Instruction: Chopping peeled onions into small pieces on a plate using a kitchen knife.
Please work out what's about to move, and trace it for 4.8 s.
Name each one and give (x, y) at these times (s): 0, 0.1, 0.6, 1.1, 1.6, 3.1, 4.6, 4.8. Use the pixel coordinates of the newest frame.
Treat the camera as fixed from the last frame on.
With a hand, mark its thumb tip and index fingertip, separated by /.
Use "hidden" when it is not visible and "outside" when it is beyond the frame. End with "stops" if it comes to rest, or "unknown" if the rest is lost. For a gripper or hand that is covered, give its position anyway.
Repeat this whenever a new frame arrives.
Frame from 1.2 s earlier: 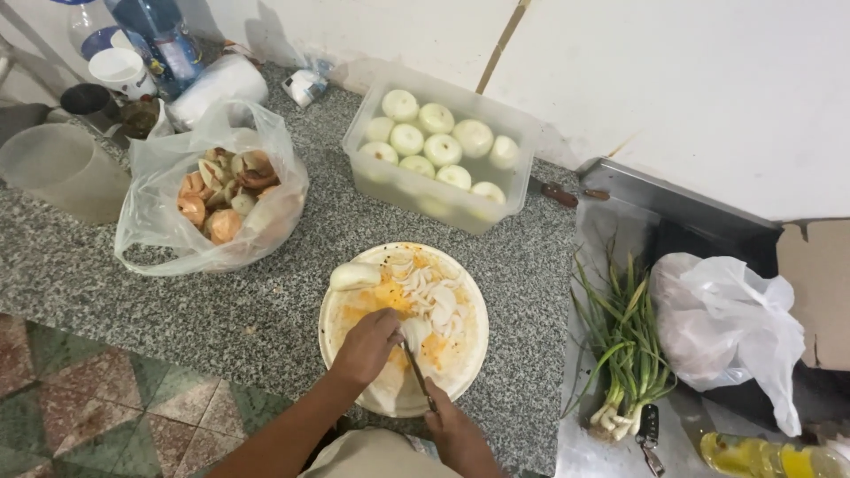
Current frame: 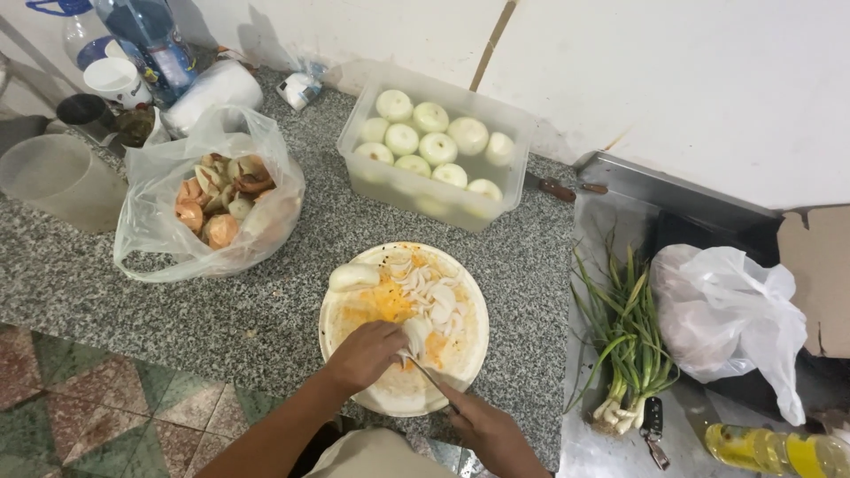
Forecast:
kitchen knife: (428, 377) (427, 376) (426, 384) (422, 397) (421, 399) (402, 385) (401, 373) (418, 329)
partly sliced onion piece: (408, 340) (407, 340) (395, 353) (390, 360) (389, 363) (386, 364) (379, 355) hidden
left hand: (399, 361)/(405, 353) (397, 359)/(404, 351) (385, 366)/(394, 360) (378, 367)/(382, 372) (383, 378)/(385, 377) (387, 379)/(387, 375) (370, 355)/(371, 359) (369, 325)/(384, 312)
right hand: (451, 426)/(441, 383) (453, 434)/(444, 386) (464, 441)/(448, 397) (464, 448)/(444, 409) (465, 453)/(446, 414) (429, 418)/(415, 387) (455, 423)/(425, 376) (452, 368)/(432, 339)

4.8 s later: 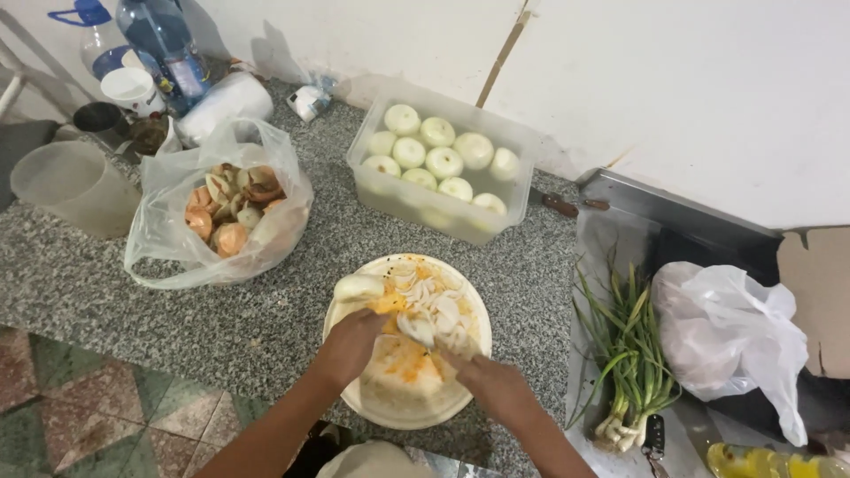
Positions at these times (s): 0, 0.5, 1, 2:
kitchen knife: (425, 340) (439, 370) (423, 334) (440, 390)
left hand: (376, 335)/(391, 322) (379, 333)/(382, 334) (361, 298)/(378, 278) (373, 317)/(380, 314)
right hand: (458, 379)/(439, 349) (466, 417)/(453, 382) (442, 379)/(434, 347) (458, 437)/(456, 407)

